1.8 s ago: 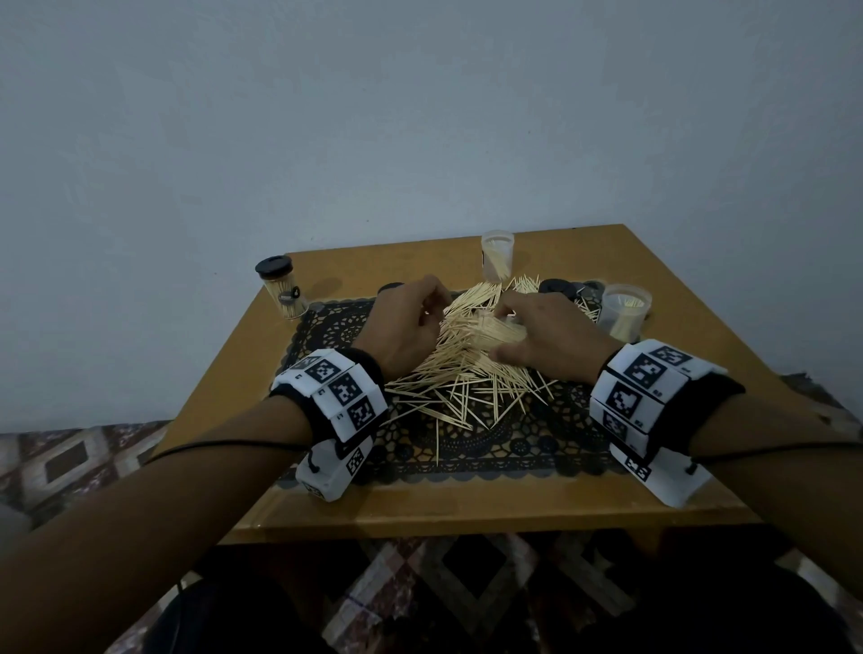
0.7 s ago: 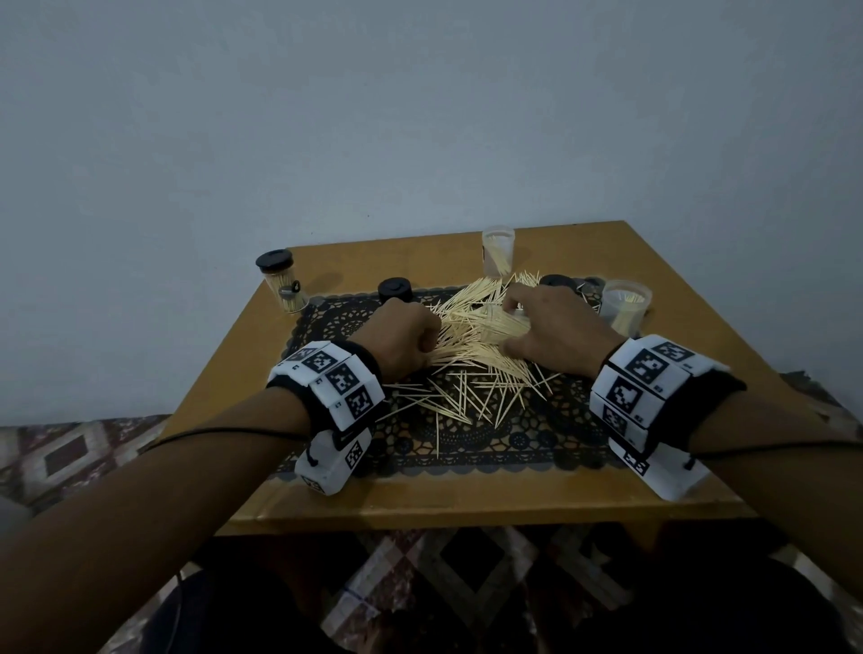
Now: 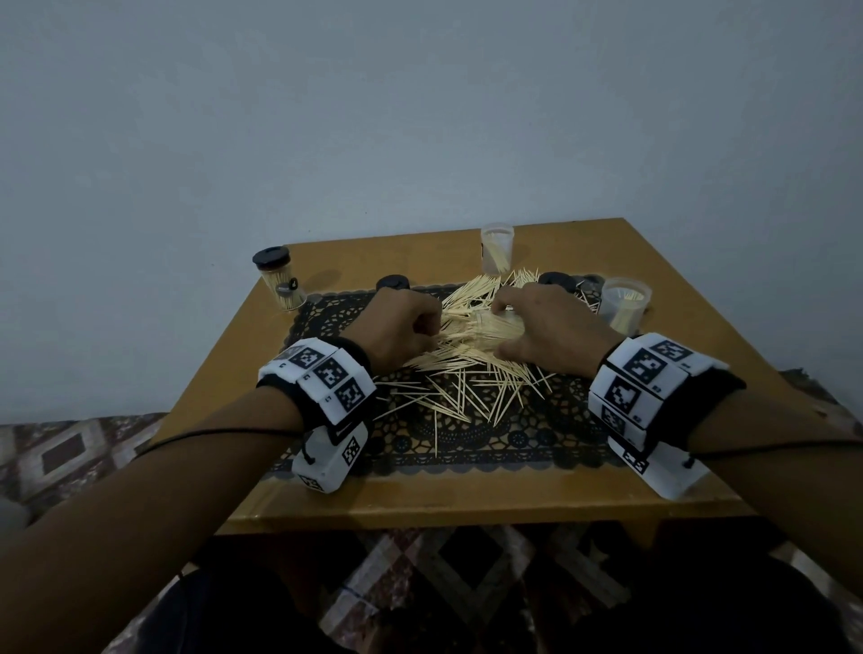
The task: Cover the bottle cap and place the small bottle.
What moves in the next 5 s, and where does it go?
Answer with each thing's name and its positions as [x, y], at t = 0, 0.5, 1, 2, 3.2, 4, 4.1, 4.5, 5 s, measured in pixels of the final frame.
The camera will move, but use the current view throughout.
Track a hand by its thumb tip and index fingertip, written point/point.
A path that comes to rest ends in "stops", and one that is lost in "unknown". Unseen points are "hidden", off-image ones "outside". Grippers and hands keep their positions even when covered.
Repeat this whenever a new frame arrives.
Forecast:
left hand: [434, 342]/[431, 337] [456, 336]/[457, 322] [436, 323]/[449, 296] [446, 315]/[452, 306] [450, 348]/[450, 326] [437, 334]/[444, 321] [433, 340]/[447, 329] [441, 357]/[439, 347] [431, 358]/[431, 360]

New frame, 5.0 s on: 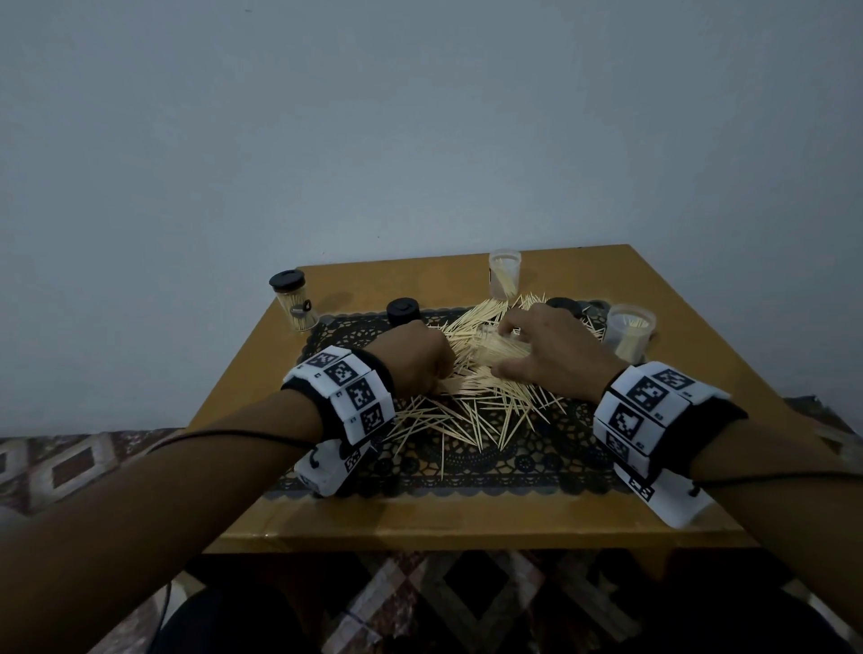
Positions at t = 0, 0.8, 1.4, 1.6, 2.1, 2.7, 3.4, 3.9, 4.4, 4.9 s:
left hand: [439, 381]/[439, 382] [443, 350]/[438, 352] [440, 342]/[443, 338] [439, 343]/[442, 337] [468, 358]/[474, 332] [461, 350]/[477, 336] [420, 415]/[426, 339] [426, 399]/[429, 369] [431, 383]/[430, 377] [425, 369]/[410, 372]

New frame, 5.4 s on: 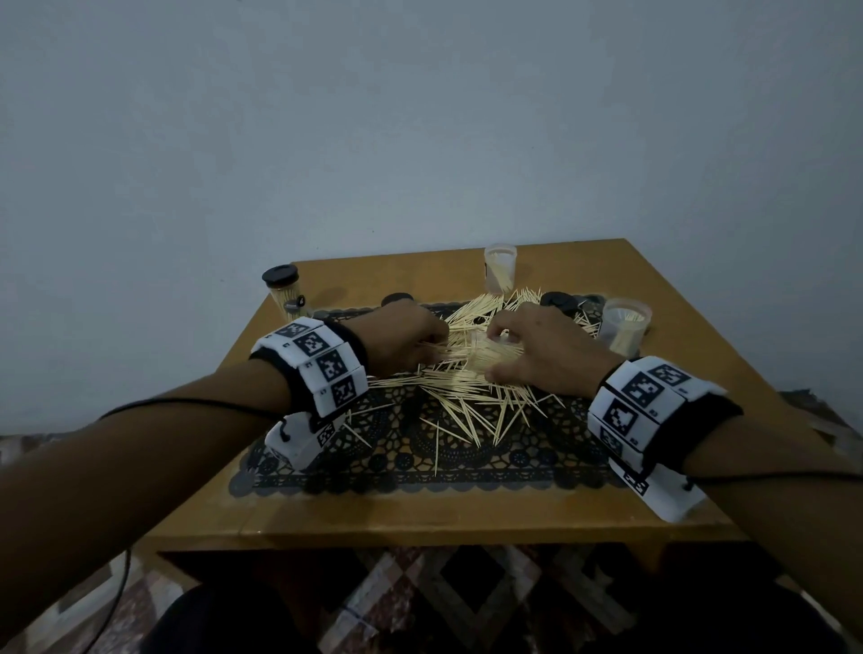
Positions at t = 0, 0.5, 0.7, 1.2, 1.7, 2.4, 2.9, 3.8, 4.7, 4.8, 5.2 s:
left hand: [440, 352]/[422, 354] [467, 347]/[465, 323] [449, 347]/[460, 320] [453, 350]/[453, 343] [444, 343]/[458, 297] [445, 381]/[465, 372] [442, 340]/[454, 327] [443, 368]/[470, 345] [464, 373]/[457, 353] [458, 360]/[460, 358] [456, 341]/[464, 334]

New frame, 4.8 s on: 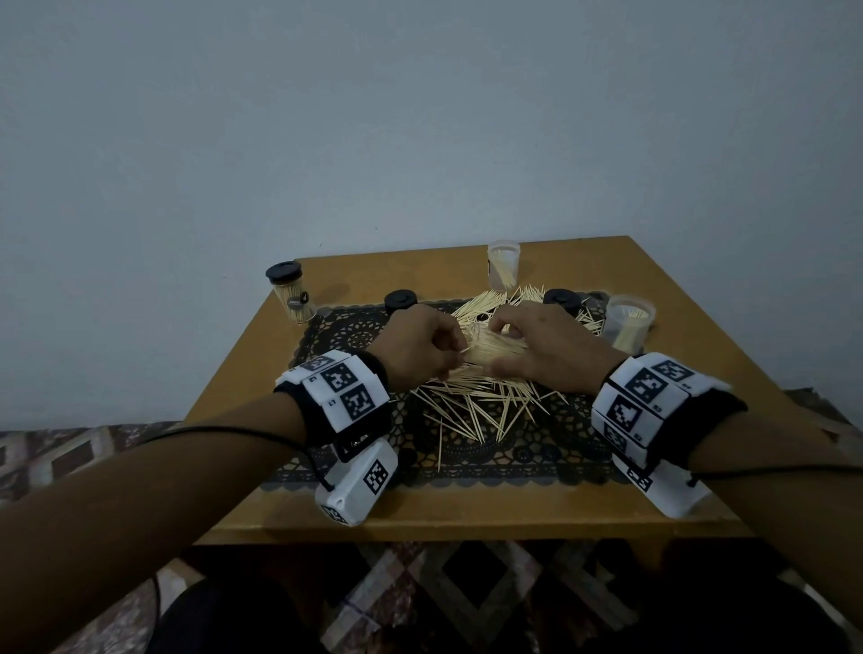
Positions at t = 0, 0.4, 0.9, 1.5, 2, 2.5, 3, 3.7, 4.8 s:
left hand: [462, 357]/[464, 354] [460, 337]/[468, 330] [450, 351]/[467, 327] [435, 363]/[459, 324] [448, 387]/[459, 361] [439, 376]/[444, 375] [415, 357]/[413, 355] [453, 351]/[457, 336] [443, 334]/[451, 332]

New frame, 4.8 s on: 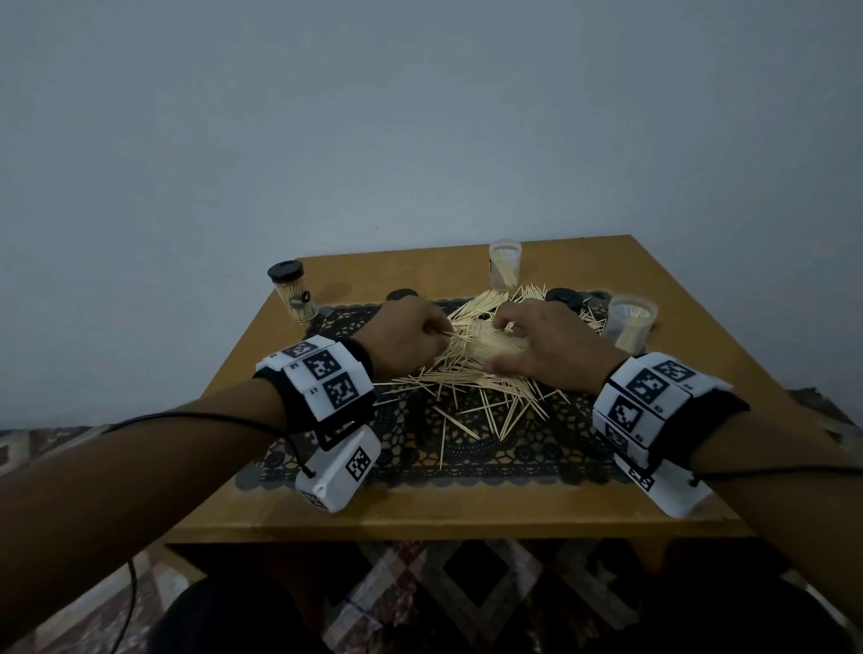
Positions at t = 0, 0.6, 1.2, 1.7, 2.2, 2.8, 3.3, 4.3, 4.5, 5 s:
small clear plastic toothpick bottle: [499, 347] [497, 342] [496, 341] [496, 342] [496, 337] [498, 329] stops
left hand: [444, 334]/[452, 332] [433, 348]/[465, 316] [454, 331]/[471, 317] [475, 337]/[484, 331] [465, 316]/[484, 315] [376, 388]/[351, 380] [381, 365]/[412, 341] [417, 448]/[423, 392] [421, 428]/[421, 398] [414, 400]/[424, 390]
right hand: [481, 368]/[493, 331] [484, 362]/[501, 332] [482, 361]/[495, 328] [480, 367]/[492, 332] [477, 356]/[495, 326] [483, 348]/[504, 315] stops

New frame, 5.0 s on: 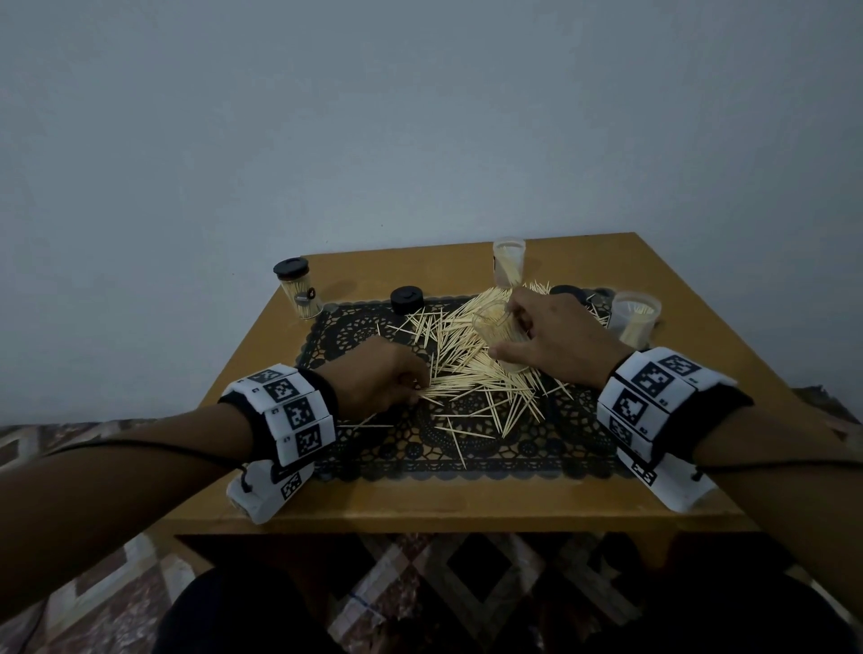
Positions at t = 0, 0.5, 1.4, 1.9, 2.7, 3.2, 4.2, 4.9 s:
left hand: [418, 396]/[428, 385] [424, 390]/[420, 391] [435, 311]/[415, 314] [480, 320]/[483, 307] [451, 305]/[467, 257] [469, 329]/[490, 263] [432, 343]/[445, 307] [414, 356]/[423, 345]

